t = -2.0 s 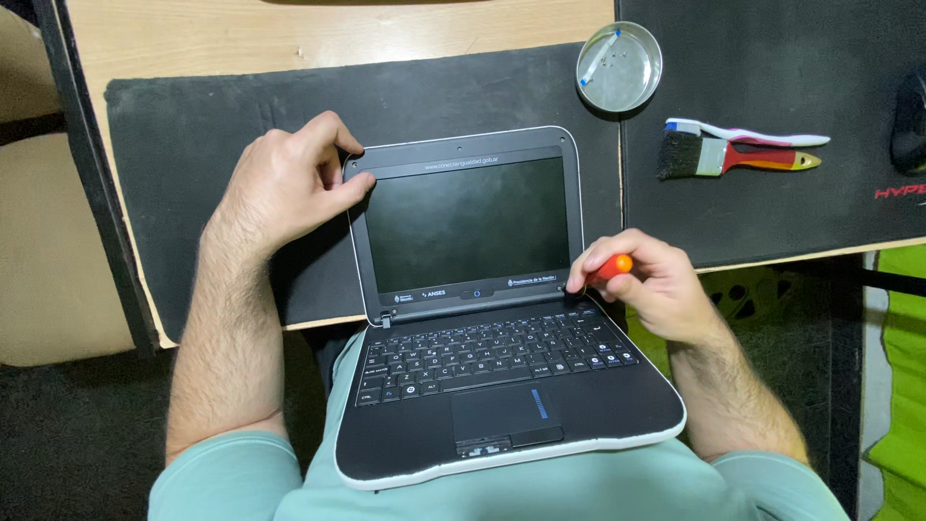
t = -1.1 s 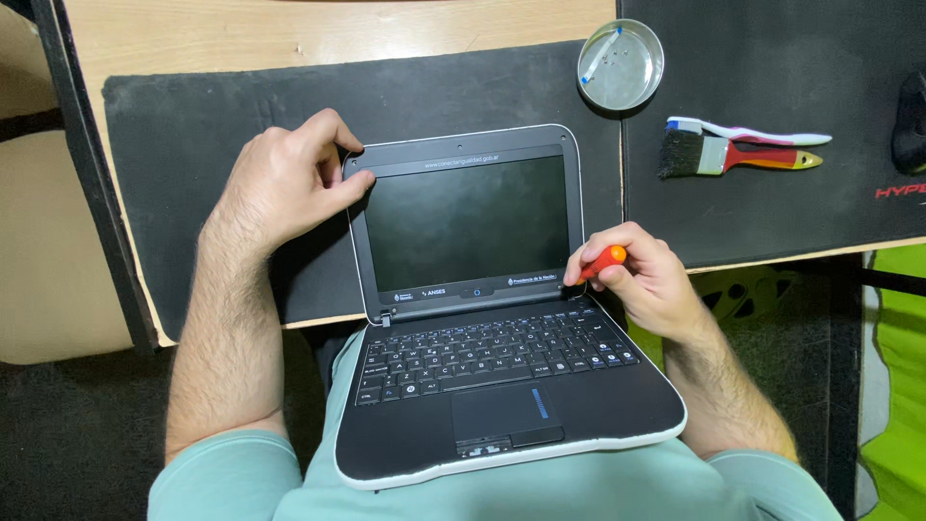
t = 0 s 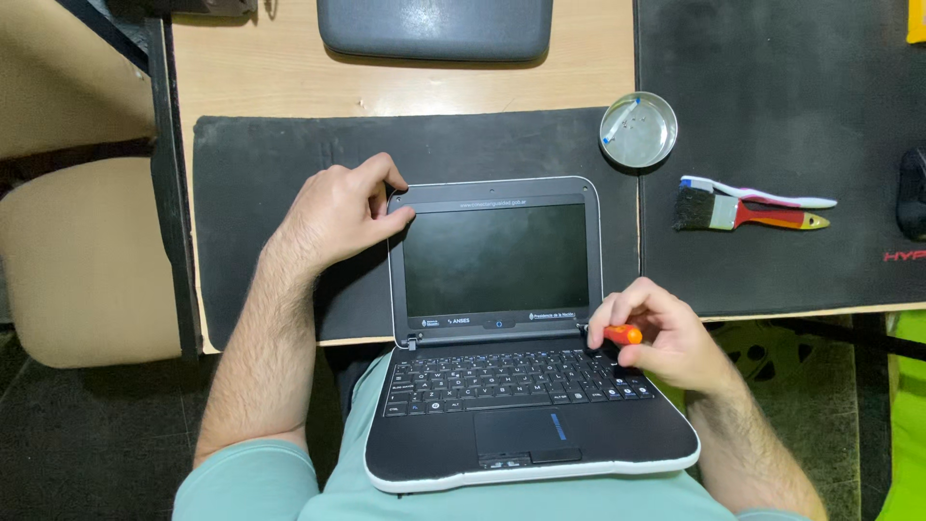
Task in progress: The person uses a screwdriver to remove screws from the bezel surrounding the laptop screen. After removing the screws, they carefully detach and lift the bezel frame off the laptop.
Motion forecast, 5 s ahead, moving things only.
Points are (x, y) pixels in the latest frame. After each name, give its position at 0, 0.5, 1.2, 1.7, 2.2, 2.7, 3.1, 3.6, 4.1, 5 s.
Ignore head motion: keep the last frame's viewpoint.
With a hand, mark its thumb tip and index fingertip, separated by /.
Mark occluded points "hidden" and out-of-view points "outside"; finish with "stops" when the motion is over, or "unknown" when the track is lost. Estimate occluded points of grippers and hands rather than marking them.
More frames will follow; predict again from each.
orange-handled screwdriver: (618, 334) (625, 307) (703, 153) (716, 139) (451, 262) (411, 315) (414, 320) (414, 348) (410, 354) (413, 359)
left hand: (404, 216)/(398, 190) (404, 218)/(396, 190) (404, 217)/(397, 190) (403, 210)/(395, 193) (388, 203)/(395, 198) stops
right hand: (614, 360)/(605, 328) (632, 314)/(610, 298) (655, 146)/(678, 139) (685, 123)/(700, 122) (442, 283)/(441, 252) (408, 338)/(403, 313) (409, 339)/(404, 318) (399, 357)/(406, 349) (414, 375)/(385, 353) (409, 380)/(398, 373)

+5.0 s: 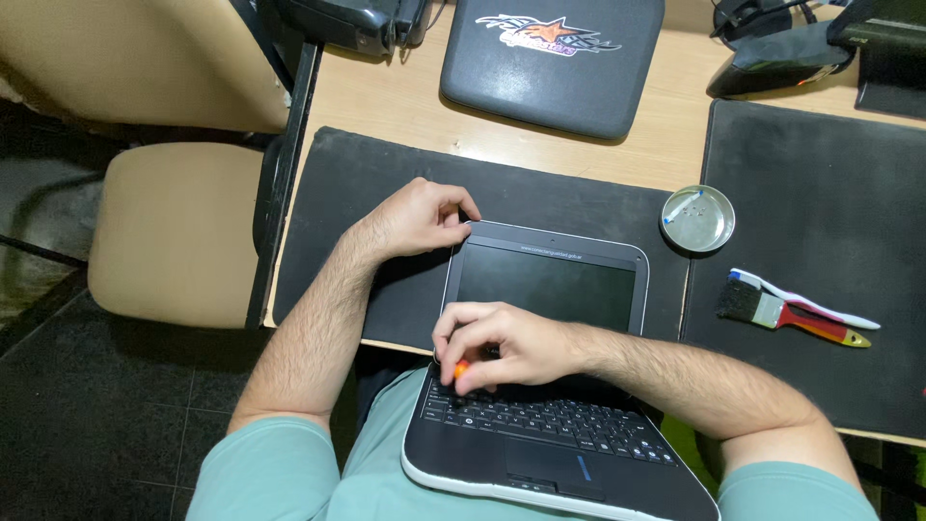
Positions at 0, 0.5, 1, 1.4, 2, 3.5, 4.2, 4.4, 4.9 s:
orange-handled screwdriver: (460, 370) (452, 366) (460, 367) (459, 365) (452, 367) (451, 335) (463, 316) (483, 304) (774, 183)
right hand: (454, 388)/(444, 380) (449, 367)/(434, 379) (451, 391)/(446, 365) (449, 388)/(442, 366) (447, 372)/(434, 366) (452, 330)/(424, 334) (459, 309)/(445, 313) (483, 285)/(475, 293) (739, 180)/(754, 183)

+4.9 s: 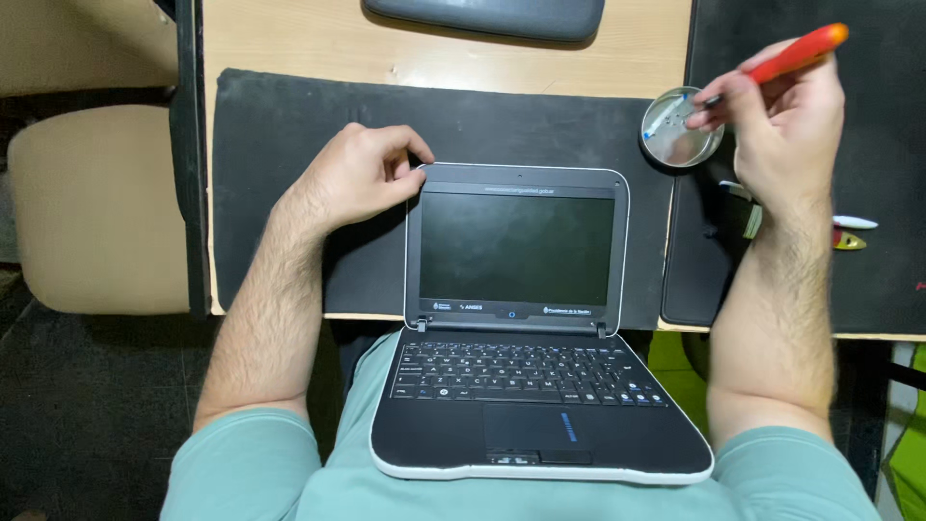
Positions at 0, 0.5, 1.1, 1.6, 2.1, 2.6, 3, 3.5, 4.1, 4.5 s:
orange-handled screwdriver: (774, 67) (761, 75) (742, 85) (662, 206) (684, 217) (688, 130) (681, 142) (678, 148) (660, 143) (671, 148)
round metal dish: (681, 127) (681, 127) (721, 114) (767, 116) stops
left hand: (415, 175)/(425, 170) (417, 166)/(424, 167) (416, 164)/(422, 167) (427, 166)/(425, 167) (453, 157)/(446, 160) (558, 178)/(567, 171) (538, 164)/(548, 165) (536, 164)/(548, 163) (551, 178)/(558, 165) (602, 160)/(581, 166)
right hand: (733, 68)/(750, 70) (700, 105)/(726, 77) (691, 142)/(742, 67) (624, 241)/(640, 229) (648, 229)/(666, 237) (662, 146)/(657, 143) (647, 154)/(678, 131) (639, 166)/(712, 94) (635, 161)/(670, 118) (637, 163)/(684, 119)

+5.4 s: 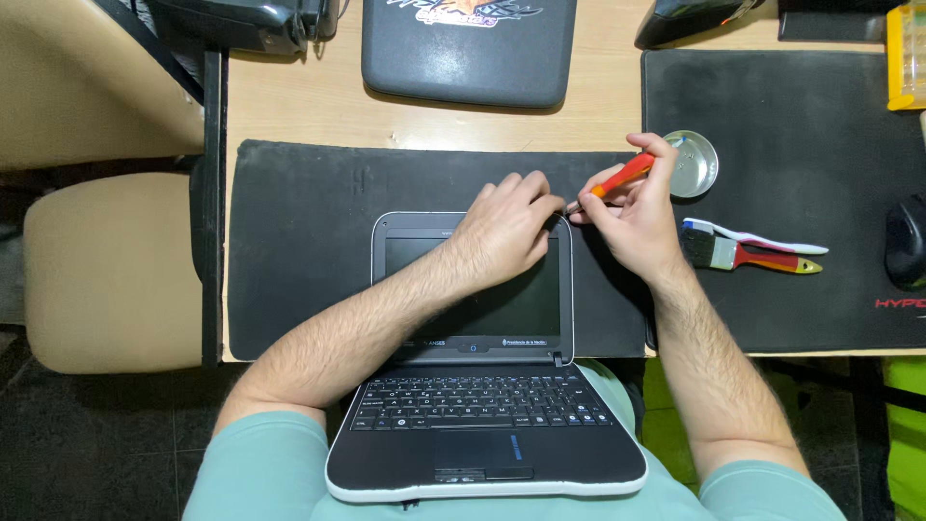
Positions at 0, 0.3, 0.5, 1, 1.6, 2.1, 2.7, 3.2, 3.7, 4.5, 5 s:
orange-handled screwdriver: (612, 181) (620, 202) (623, 223) (622, 226) (622, 218) (595, 222) (627, 214) (608, 234) (632, 231) (606, 265) (624, 283)
right hand: (586, 199)/(630, 140) (592, 217)/(639, 164) (594, 230)/(642, 194) (589, 227)/(644, 202) (587, 218)/(641, 197) (579, 222)/(610, 203) (593, 216)/(644, 192) (580, 233)/(626, 219) (597, 227)/(655, 207) (584, 264)/(622, 251) (592, 282)/(643, 265)

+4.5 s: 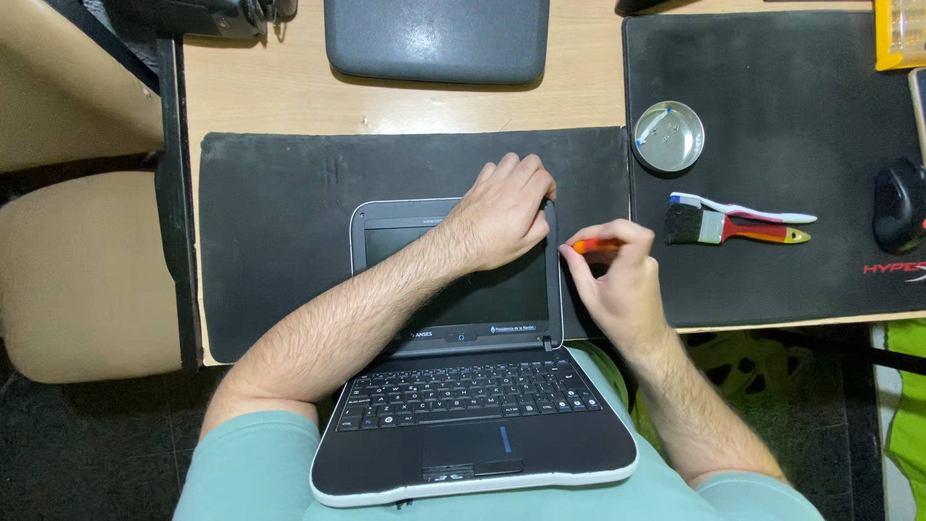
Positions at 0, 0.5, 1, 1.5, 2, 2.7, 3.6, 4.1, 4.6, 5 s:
orange-handled screwdriver: (593, 246) (611, 264) (591, 263) (615, 272) (613, 280) (592, 287) (514, 138) (512, 150) (506, 157) (481, 139)
left hand: (538, 216)/(544, 202) (546, 220)/(544, 201) (545, 219)/(546, 202) (556, 219)/(548, 202) (554, 221)/(547, 202) (558, 219)/(547, 199) (583, 264)/(582, 238) (582, 264)/(583, 236) (578, 264)/(586, 232) (581, 255)/(577, 212)
right hand: (571, 246)/(608, 231) (579, 265)/(630, 244) (571, 266)/(601, 250) (581, 274)/(636, 249) (579, 284)/(633, 260) (570, 286)/(604, 268) (499, 161)/(502, 118) (495, 177)/(498, 143) (484, 190)/(483, 167) (464, 170)/(463, 137)

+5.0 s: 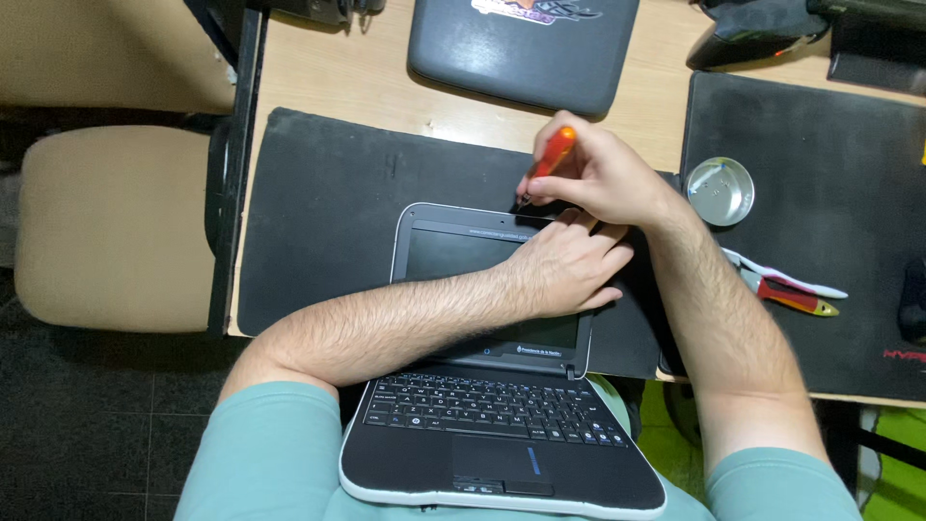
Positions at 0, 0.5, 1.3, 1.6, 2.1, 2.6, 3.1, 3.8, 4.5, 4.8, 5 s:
orange-handled screwdriver: (548, 161) (498, 164) (538, 127) (537, 130) (482, 148) (451, 154) (441, 178) (444, 162) (512, 125) stops
left hand: (618, 290)/(621, 247) (619, 290)/(612, 229) (610, 271)/(571, 218) (578, 265)/(534, 215) (580, 278)/(548, 218) (580, 279)/(547, 225) (586, 272)/(544, 237) (581, 274)/(557, 210) (513, 227)/(462, 204) (473, 170)/(454, 203) (433, 121)/(442, 187)
right hand: (526, 188)/(531, 156) (472, 204)/(483, 171) (516, 143)/(535, 124) (510, 151)/(522, 118) (465, 171)/(464, 150) (429, 185)/(428, 170) (425, 208)/(429, 193) (425, 198)/(434, 180) (491, 138)/(497, 125) (488, 142)/(494, 129) (493, 131)/(505, 124)

